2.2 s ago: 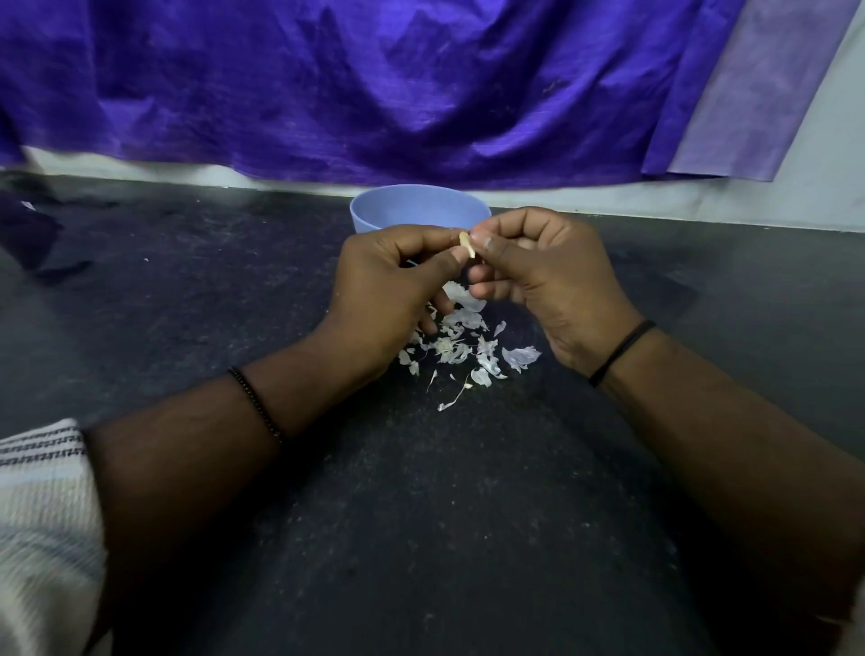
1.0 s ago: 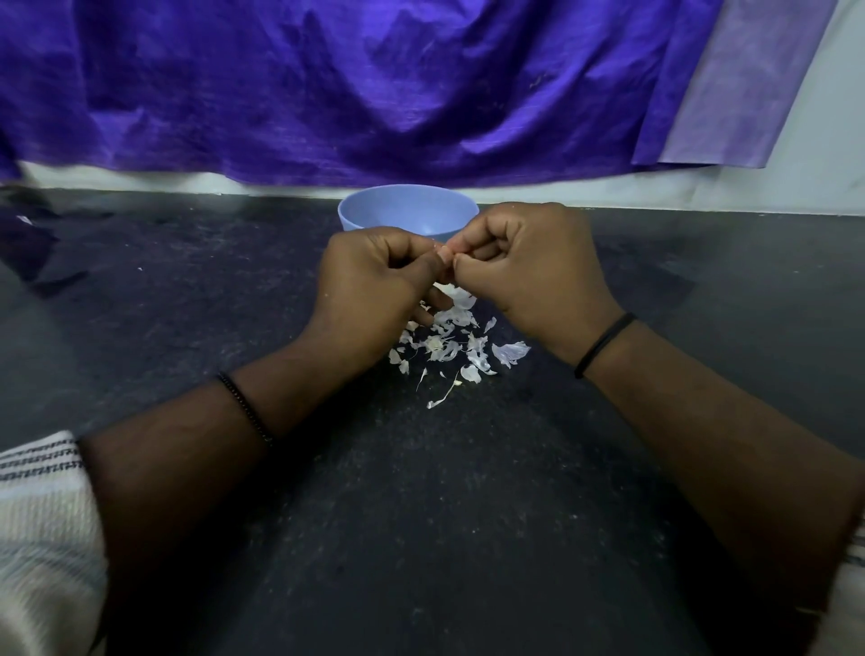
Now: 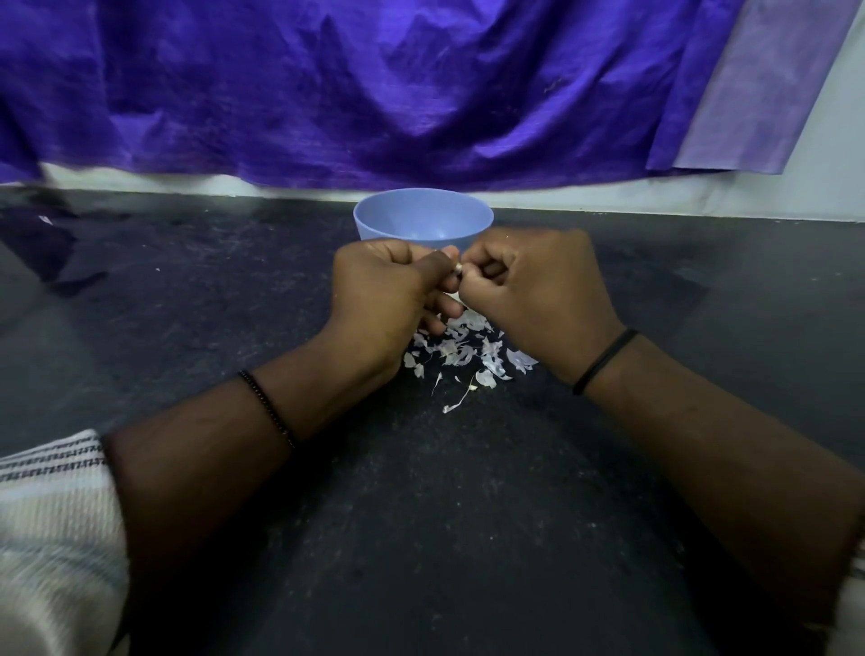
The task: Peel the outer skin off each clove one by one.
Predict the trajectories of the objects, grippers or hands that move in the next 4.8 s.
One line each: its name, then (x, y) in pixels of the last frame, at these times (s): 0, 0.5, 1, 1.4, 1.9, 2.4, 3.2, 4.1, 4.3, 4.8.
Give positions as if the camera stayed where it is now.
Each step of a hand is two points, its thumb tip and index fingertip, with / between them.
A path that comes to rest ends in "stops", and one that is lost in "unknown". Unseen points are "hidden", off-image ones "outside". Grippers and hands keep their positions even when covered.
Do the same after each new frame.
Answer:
left hand: (450, 257)/(450, 276) (447, 253)/(451, 270) (454, 260)/(455, 276) (455, 263)/(461, 280) (454, 270)/(458, 287) (453, 274)/(461, 289) (452, 276)/(460, 282) (454, 277)/(463, 284) (452, 268)/(459, 273) (452, 264)/(458, 274)
right hand: (464, 263)/(465, 276) (460, 262)/(459, 268) (462, 265)/(466, 273) (477, 272)/(470, 274) (464, 279)/(471, 282) (488, 263)/(489, 274) (466, 264)/(466, 261) (470, 281)/(478, 279) (475, 273)/(480, 271) (479, 269)/(476, 257)

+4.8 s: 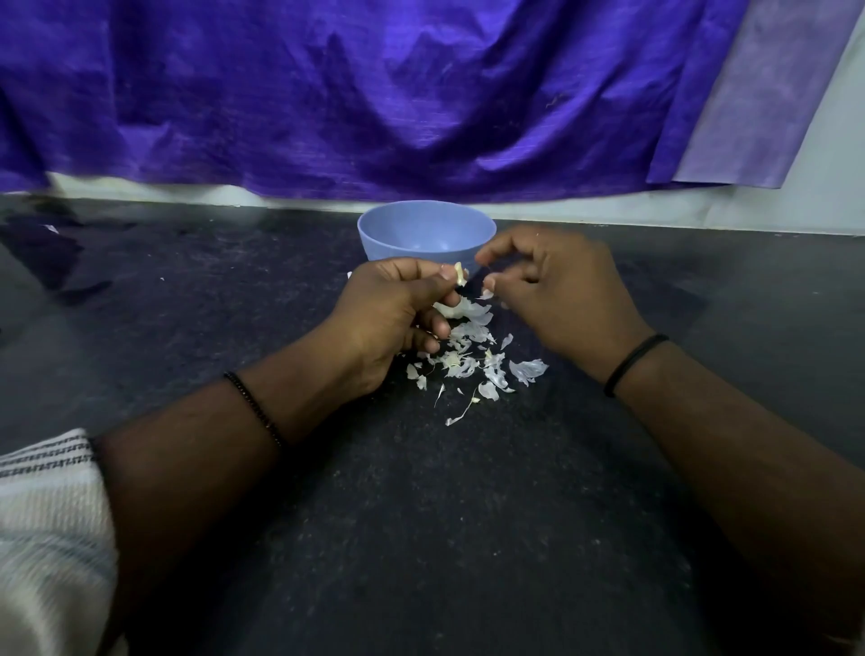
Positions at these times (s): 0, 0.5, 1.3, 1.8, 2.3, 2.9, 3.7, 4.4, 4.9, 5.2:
right hand: (481, 281)/(478, 269) (477, 285)/(484, 268) (471, 287)/(457, 260) (474, 277)/(470, 268) (468, 282)/(467, 270) (471, 280)/(469, 271) (476, 274)/(467, 266) (474, 280)/(465, 272) stops

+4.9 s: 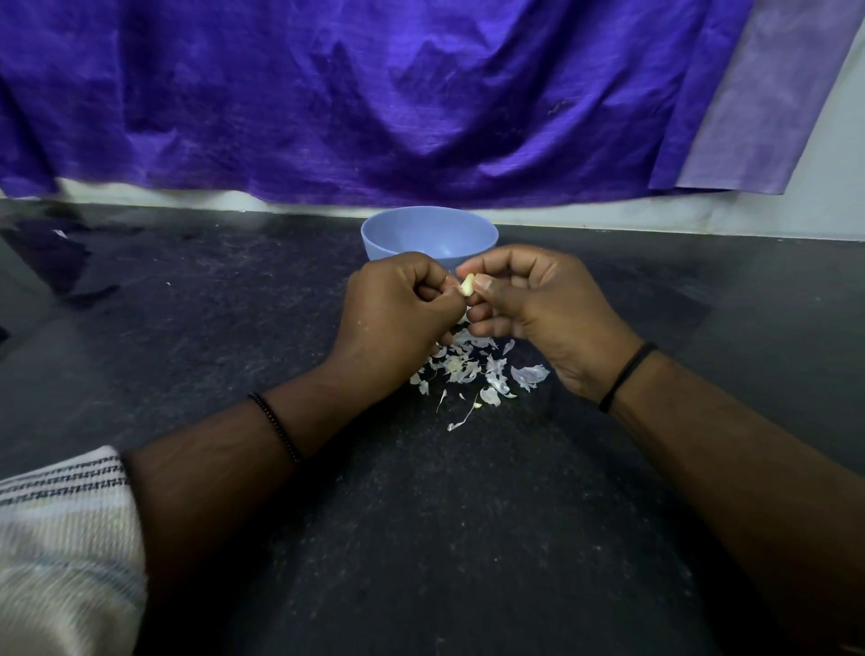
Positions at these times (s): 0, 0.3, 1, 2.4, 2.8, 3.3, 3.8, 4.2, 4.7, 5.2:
small garlic clove: (468, 285) (465, 290) (470, 293) (431, 345) (434, 345) (469, 285) stops
left hand: (451, 291)/(454, 300) (450, 293)/(450, 305) (443, 291)/(446, 302) (428, 276)/(422, 277) (415, 243)/(407, 267) (455, 280)/(450, 306) (456, 293)/(459, 309) (455, 289)/(465, 301) (449, 290)/(448, 297) (453, 291)/(457, 301)
right hand: (475, 287)/(461, 277) (473, 283)/(464, 280) (478, 300)/(461, 280) (468, 279)/(468, 280) (431, 342)/(436, 341) (473, 283)/(473, 283) (471, 287)/(464, 290) (483, 281)/(476, 282) stops

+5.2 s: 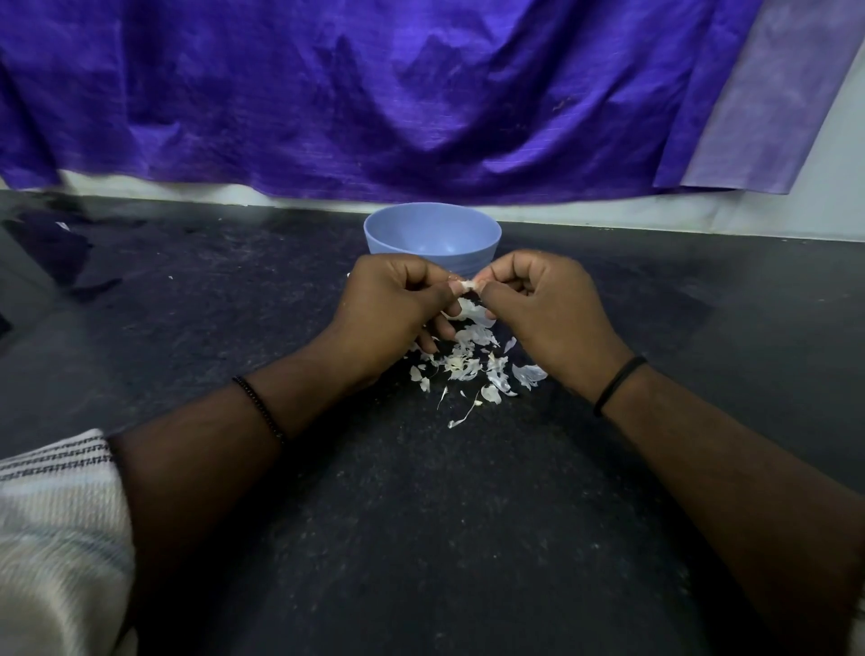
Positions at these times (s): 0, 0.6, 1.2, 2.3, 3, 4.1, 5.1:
left hand: (456, 288)/(459, 298) (455, 284)/(463, 289) (451, 285)/(461, 282) (477, 294)/(481, 296) (462, 289)/(467, 306) (457, 287)/(456, 293) (454, 293)/(458, 296)

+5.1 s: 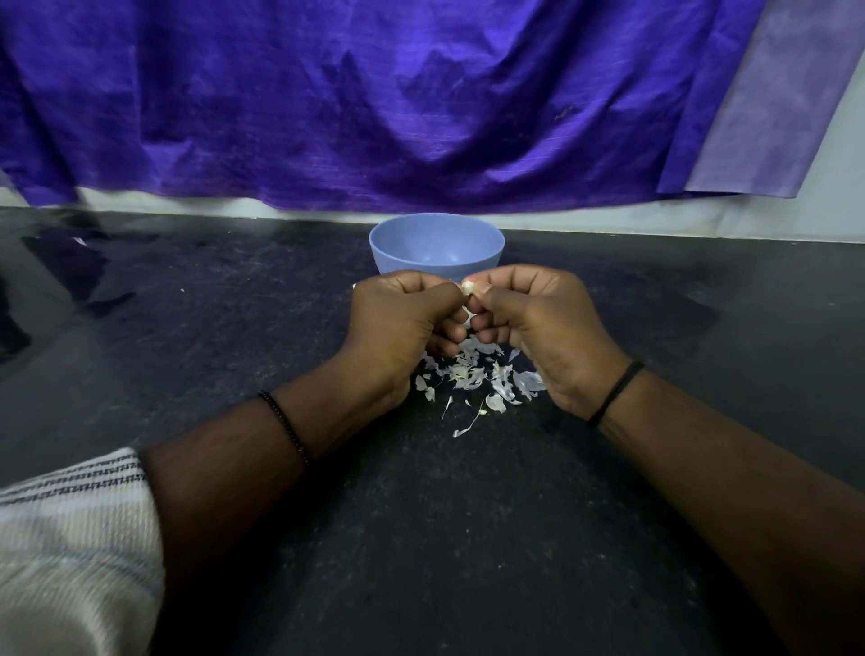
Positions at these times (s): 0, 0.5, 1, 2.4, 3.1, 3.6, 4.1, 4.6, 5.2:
small garlic clove: (468, 287) (467, 287) (472, 287) (466, 293) (472, 293) (470, 293) (486, 281) (480, 287) (475, 291)
left hand: (458, 303)/(461, 307) (464, 297)/(459, 306) (462, 299)/(464, 309) (461, 301)/(465, 312) (467, 297)/(466, 311) (467, 299)/(466, 308) (461, 304)/(462, 313) (464, 286)/(470, 294) (459, 289)/(464, 300)
right hand: (474, 295)/(466, 290) (472, 292)/(469, 282) (482, 286)/(468, 288) (477, 290)/(470, 289) (482, 291)/(472, 277) (480, 291)/(471, 290) (491, 281)/(477, 277) (484, 293)/(480, 280) (480, 293)/(476, 287)

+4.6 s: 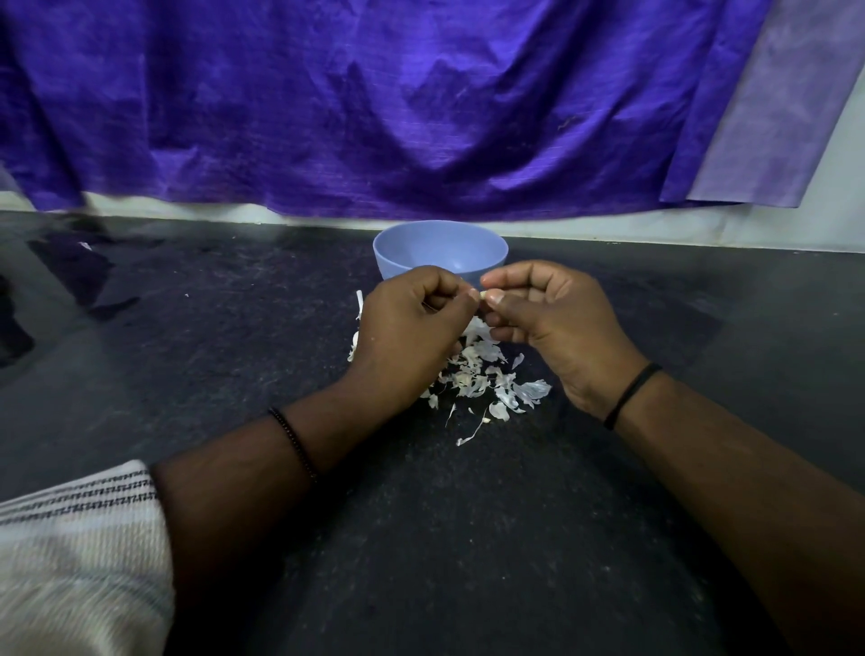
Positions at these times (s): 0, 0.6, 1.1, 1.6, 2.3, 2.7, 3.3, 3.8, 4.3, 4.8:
small garlic clove: (484, 295) (479, 299) (478, 298) (480, 295) (485, 291) (490, 288) (485, 294) (505, 280) hidden hidden
left hand: (468, 293)/(474, 302) (463, 297)/(468, 308) (465, 301)/(466, 310) (459, 300)/(465, 308) (456, 298)/(461, 309) (448, 294)/(453, 304) (427, 285)/(435, 292) (443, 311)/(445, 321) (459, 302)/(457, 319) (452, 297)/(444, 322)
right hand: (488, 300)/(484, 287) (484, 300)/(480, 295) (481, 302)/(474, 296) (484, 296)/(466, 290) (483, 293)/(472, 289) (488, 286)/(478, 285) (489, 289)/(475, 291) (508, 285)/(505, 273) (483, 214)/(477, 213) (514, 264)/(499, 276)

